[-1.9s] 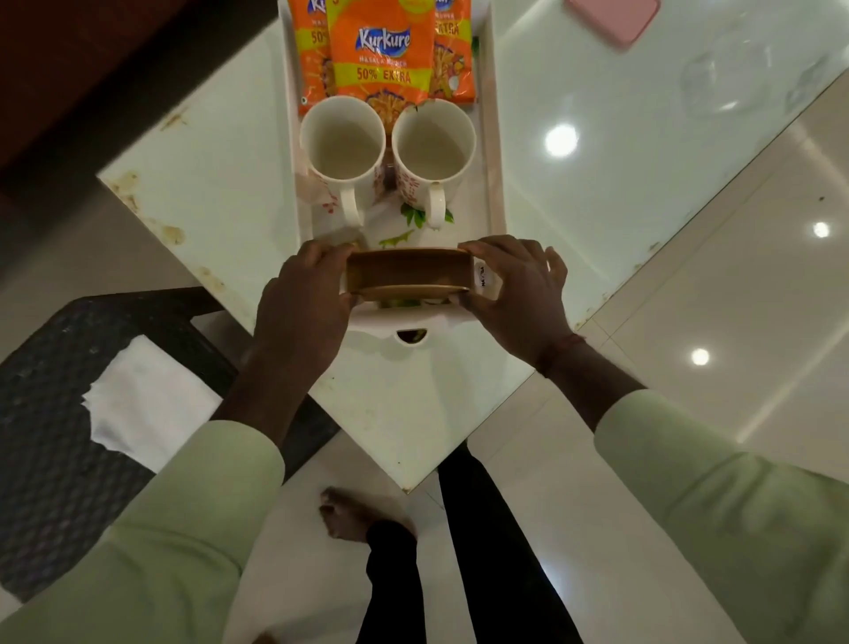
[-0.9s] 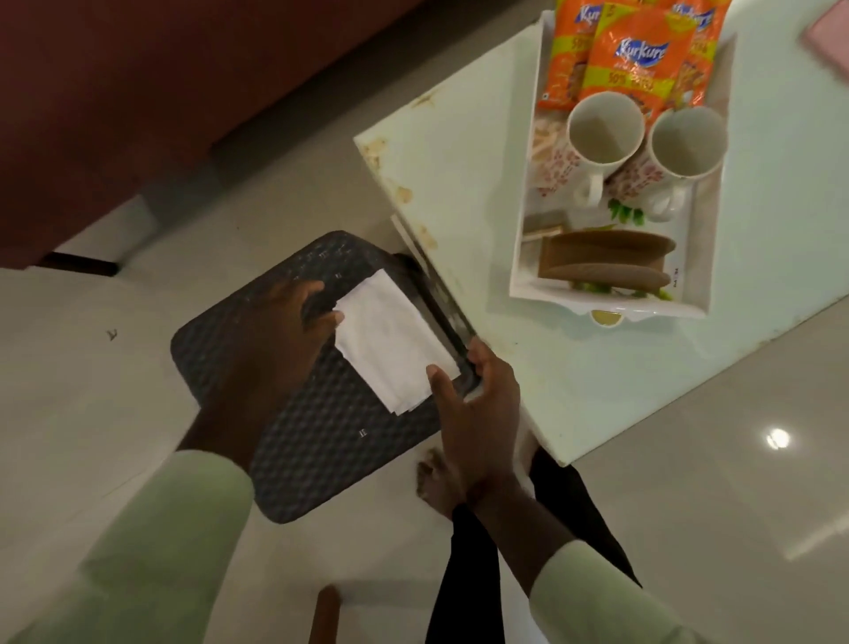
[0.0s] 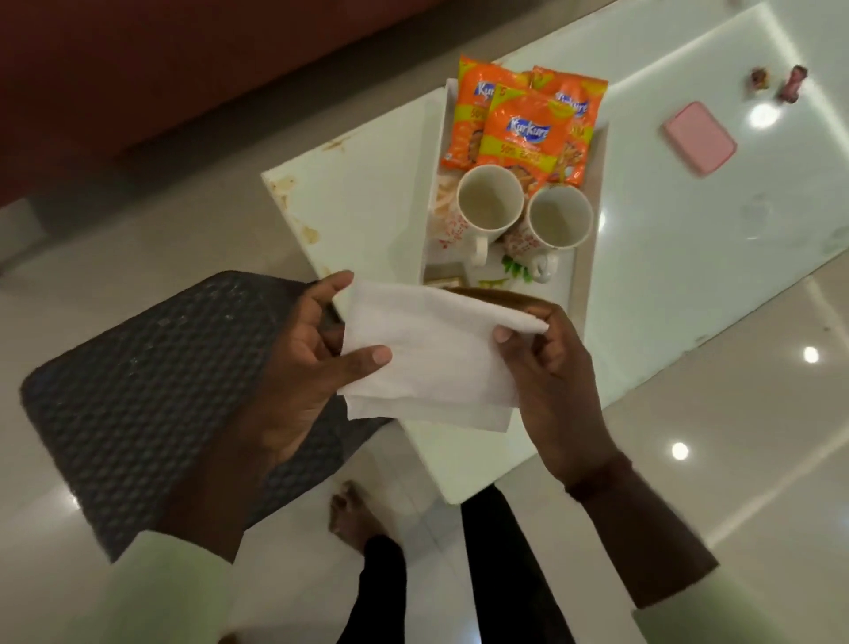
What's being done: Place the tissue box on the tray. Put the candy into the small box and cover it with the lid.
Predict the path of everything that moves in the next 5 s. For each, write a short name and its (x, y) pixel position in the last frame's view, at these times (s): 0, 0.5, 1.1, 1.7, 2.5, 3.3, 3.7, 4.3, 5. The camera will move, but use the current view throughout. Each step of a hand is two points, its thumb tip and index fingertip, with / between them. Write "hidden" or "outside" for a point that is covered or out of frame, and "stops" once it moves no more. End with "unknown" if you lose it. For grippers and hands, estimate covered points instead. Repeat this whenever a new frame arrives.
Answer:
wooden tissue holder: (504, 296) (504, 296) (504, 296) (504, 296) (504, 296) (504, 296) (504, 296) (496, 298) (457, 221)
white paper tissues: (435, 352) (534, 350) (528, 310) (517, 301) (498, 306) (498, 306) (498, 306) (499, 306) (454, 227)
white serving tray: (515, 223) (515, 223) (515, 223) (515, 223) (515, 223) (515, 223) (515, 223) (513, 240) (522, 189)
left hand: (385, 354)/(363, 281) (457, 329)/(495, 329) (464, 286)/(462, 291) (472, 284)/(465, 280) (395, 304)/(391, 309) (513, 382)/(491, 385) (496, 374)/(494, 361) (486, 368)/(488, 364) (398, 272)/(396, 271)
right hand: (502, 324)/(497, 313) (598, 358)/(587, 353) (572, 303)/(577, 307) (556, 297)/(560, 301) (626, 322)/(617, 319) (596, 10)/(587, 12) (552, 26)/(544, 42) (532, 92)/(530, 107) (621, 94)/(611, 109)

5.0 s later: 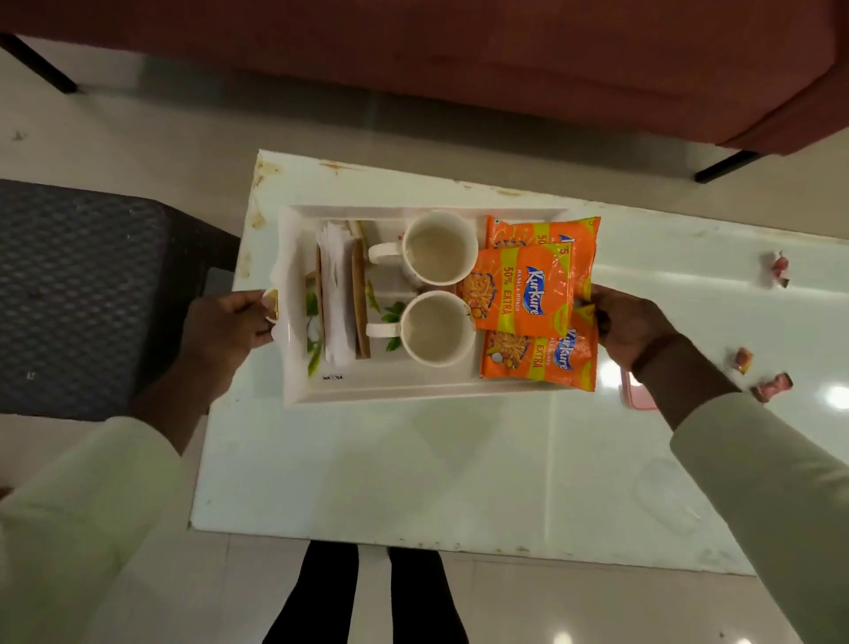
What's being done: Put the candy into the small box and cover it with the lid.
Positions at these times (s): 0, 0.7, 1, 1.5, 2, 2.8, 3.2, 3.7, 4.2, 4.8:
white paper tissues: (337, 293) (349, 293) (345, 294) (342, 311) stops
left hand: (274, 297)/(277, 295) (287, 291)/(289, 289) (286, 289)/(291, 287) (277, 315)/(249, 251) (334, 582)/(295, 432) outside outside outside (794, 561)/(710, 457) (775, 552)/(691, 465)
right hand: (581, 287)/(567, 293) (584, 307)/(566, 313) (573, 308)/(555, 314) (568, 373)/(614, 335) (536, 589)/(672, 476) outside outside outside (794, 437)/outside (721, 383)/(776, 355)

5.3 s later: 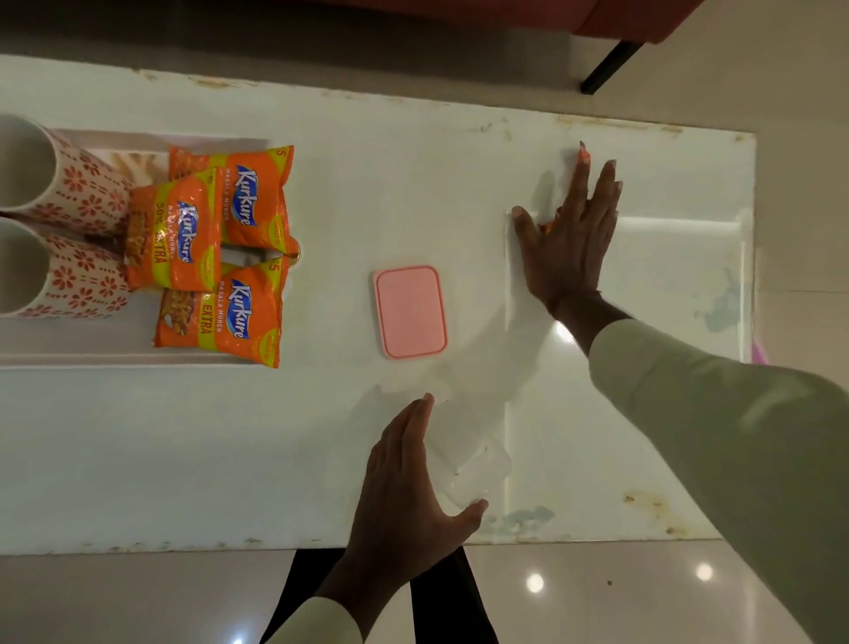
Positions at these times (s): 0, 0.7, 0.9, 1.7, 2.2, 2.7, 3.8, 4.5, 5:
pink lid: (410, 312) (410, 312) (410, 312) (410, 312) (410, 312) (410, 312) (460, 282) (395, 417) (386, 415)
small clear plastic box: (464, 454) (441, 423) (437, 425) (410, 437) (410, 437) (406, 430) (387, 412) hidden hidden
pink wrapped candy: hidden hidden (534, 339) (429, 472) (399, 436) (350, 462) (350, 462) hidden hidden
red and white wrapped candy: (582, 151) hidden hidden (426, 484) (399, 427) (369, 418) (369, 418) hidden hidden
left hand: (488, 503)/(428, 395) (469, 480)/(417, 368) (468, 494)/(406, 371) (414, 509)/(384, 370) (417, 503)/(386, 375) (404, 499)/(369, 365) (388, 475)/(369, 360) (353, 422)/(345, 392) (355, 417)/(341, 396)
right hand: (519, 206)/(588, 162) (519, 271)/(530, 293) (516, 320)/(532, 334) (431, 395)/(436, 413) (421, 397)/(426, 410) (477, 349)/(434, 371) (463, 275)/(466, 238) (425, 400)/(433, 395) (420, 389)/(419, 389)

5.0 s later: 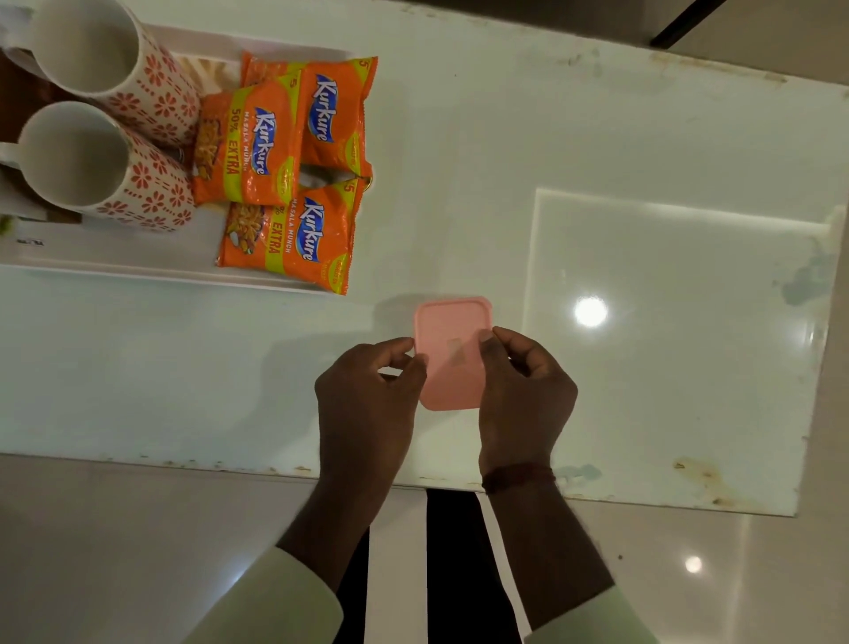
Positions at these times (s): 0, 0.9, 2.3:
pink lid: (452, 353) (457, 344) (455, 334)
left hand: (423, 351)/(407, 330) (416, 291)/(410, 287) (420, 375)/(422, 370)
right hand: (490, 329)/(489, 329) (489, 292)/(481, 299) (480, 367)/(482, 368)

